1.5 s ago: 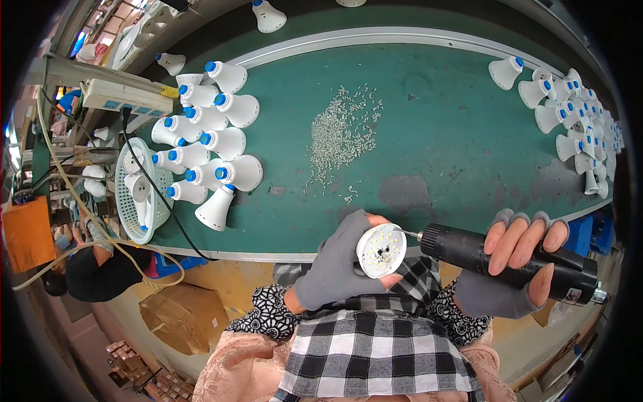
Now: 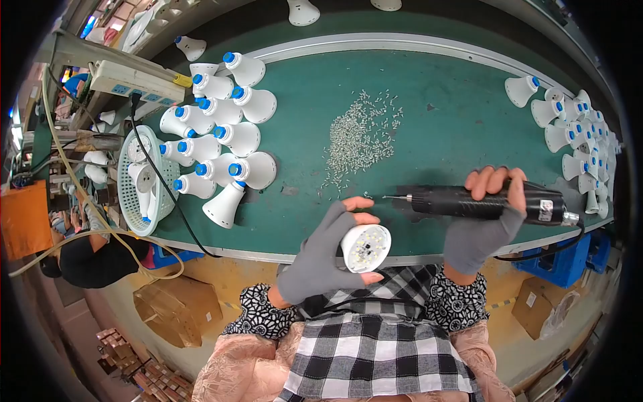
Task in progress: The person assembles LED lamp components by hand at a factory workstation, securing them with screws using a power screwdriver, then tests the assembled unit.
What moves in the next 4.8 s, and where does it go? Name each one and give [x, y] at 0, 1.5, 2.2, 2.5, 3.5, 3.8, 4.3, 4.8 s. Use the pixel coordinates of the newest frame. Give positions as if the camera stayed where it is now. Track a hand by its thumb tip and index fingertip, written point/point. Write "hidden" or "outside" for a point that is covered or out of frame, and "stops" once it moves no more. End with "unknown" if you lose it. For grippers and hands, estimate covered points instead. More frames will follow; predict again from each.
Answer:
black electric screwdriver: [482, 203] [517, 252] [518, 270] [518, 270] [518, 271] [519, 271] [541, 239] [517, 229]
white LED lamp with blue cap: [366, 248] [386, 252] [390, 259] [391, 259] [394, 259] [396, 260] [441, 156] [513, 95]
left hand: [378, 281]/[376, 223] [397, 284]/[397, 234] [399, 292]/[399, 241] [400, 291]/[399, 241] [406, 292]/[402, 240] [406, 293]/[405, 244] [460, 196]/[450, 137] [483, 8]/outside
right hand: [521, 182]/[510, 179] [564, 244]/[560, 224] [552, 266]/[552, 242] [551, 264]/[550, 240] [551, 271]/[550, 252] [540, 275]/[544, 255] [576, 228]/[571, 216] [541, 212]/[536, 204]

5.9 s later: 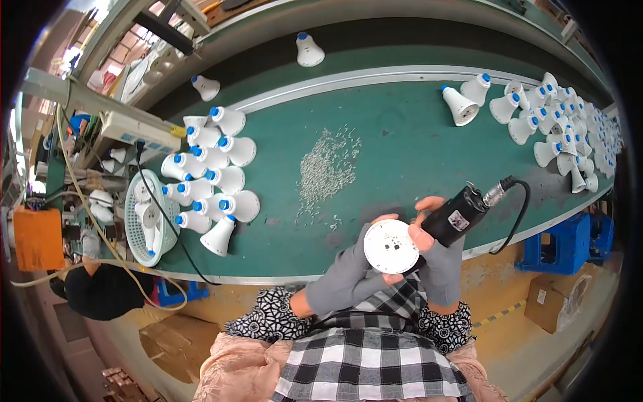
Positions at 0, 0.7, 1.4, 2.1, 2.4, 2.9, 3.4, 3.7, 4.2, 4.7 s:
black electric screwdriver: [452, 218] [450, 222] [407, 187] [421, 192] [433, 208] [441, 215] [442, 216] [444, 218] [457, 227] [457, 255]
white LED lamp with blue cap: [391, 246] [359, 256] [350, 270] [334, 252] [345, 261] [353, 272] [355, 274] [353, 279] [352, 283] [359, 276]
left hand: [400, 280]/[390, 217] [369, 282]/[355, 228] [354, 292]/[350, 249] [338, 275]/[333, 225] [348, 291]/[347, 232] [361, 293]/[354, 239] [362, 295]/[356, 242] [361, 298]/[358, 251] [353, 311]/[365, 260] [363, 305]/[367, 255]
right hand: [410, 230]/[420, 203] [459, 201]/[459, 190] [422, 162]/[417, 163] [452, 159]/[443, 163] [472, 175]/[461, 175] [480, 186]/[469, 179] [481, 186]/[470, 179] [482, 194]/[472, 180] [497, 220]/[491, 198] [508, 242]/[503, 222]

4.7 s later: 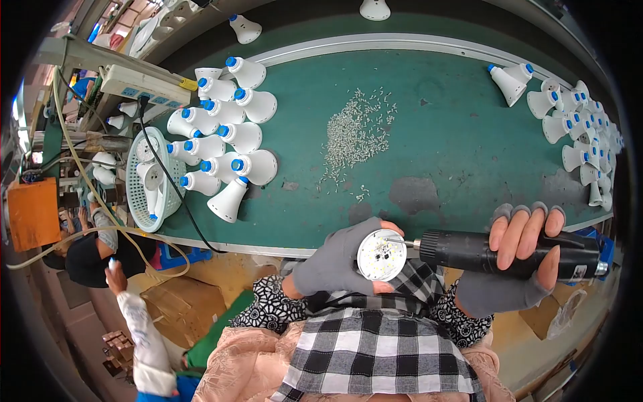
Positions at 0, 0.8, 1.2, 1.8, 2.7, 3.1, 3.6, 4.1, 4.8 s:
black electric screwdriver: [507, 253] [501, 258] [501, 265] [517, 225] [460, 173] [488, 201] [486, 241] [482, 254] [523, 239]
white LED lamp with blue cap: [382, 255] [385, 258] [386, 260] [376, 247] [348, 228] [359, 228] [347, 228] [352, 228] [383, 237]
left hand: [390, 292]/[398, 235] [396, 291]/[399, 236] [397, 293]/[398, 238] [386, 279]/[392, 226] [369, 254]/[359, 204] [380, 260]/[376, 205] [289, 210]/[369, 188] [291, 207]/[374, 186] [406, 263]/[388, 205]
right hand: [560, 250]/[555, 227] [537, 265]/[540, 232] [524, 270]/[533, 238] [570, 221]/[565, 196] [485, 144]/[477, 145] [535, 182]/[527, 166] [533, 255]/[534, 225] [518, 296]/[532, 251] [572, 236]/[565, 217]

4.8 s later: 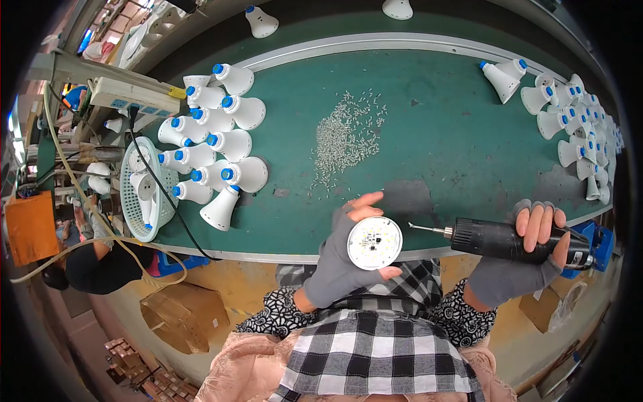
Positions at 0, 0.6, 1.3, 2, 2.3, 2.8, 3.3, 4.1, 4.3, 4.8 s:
black electric screwdriver: [517, 242] [442, 187] [493, 229] [512, 264] [514, 264] [506, 285] [502, 295] [460, 197] [471, 206] [497, 238]
white LED lamp with blue cap: [375, 243] [394, 243] [390, 244] [404, 253] [403, 254] [404, 254] [403, 253] [343, 259] [355, 252] [377, 265]
left hand: [399, 268]/[379, 211] [409, 246]/[398, 217] [407, 243]/[401, 226] [419, 252]/[414, 238] [420, 253]/[414, 237] [421, 253]/[415, 238] [419, 252]/[414, 236] [360, 259]/[357, 240] [369, 254]/[366, 233] [385, 264]/[398, 238]
right hand: [569, 239]/[562, 220] [482, 157]/[470, 160] [550, 206]/[539, 195] [556, 261]/[555, 240] [558, 259]/[556, 239] [540, 298]/[548, 274] [504, 317]/[530, 281] [474, 171]/[477, 169] [501, 183]/[495, 176] [543, 223]/[539, 201]

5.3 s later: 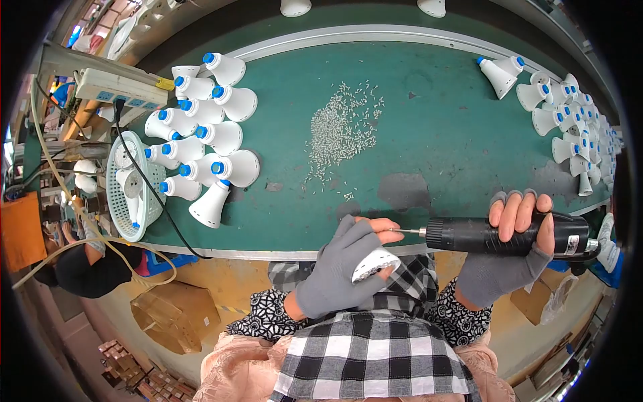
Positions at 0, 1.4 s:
black electric screwdriver: [504, 235] [509, 286]
white LED lamp with blue cap: [374, 264] [392, 222]
left hand: [387, 268]/[398, 237] [406, 219]/[399, 199]
right hand: [551, 220]/[546, 202] [545, 300]/[550, 276]

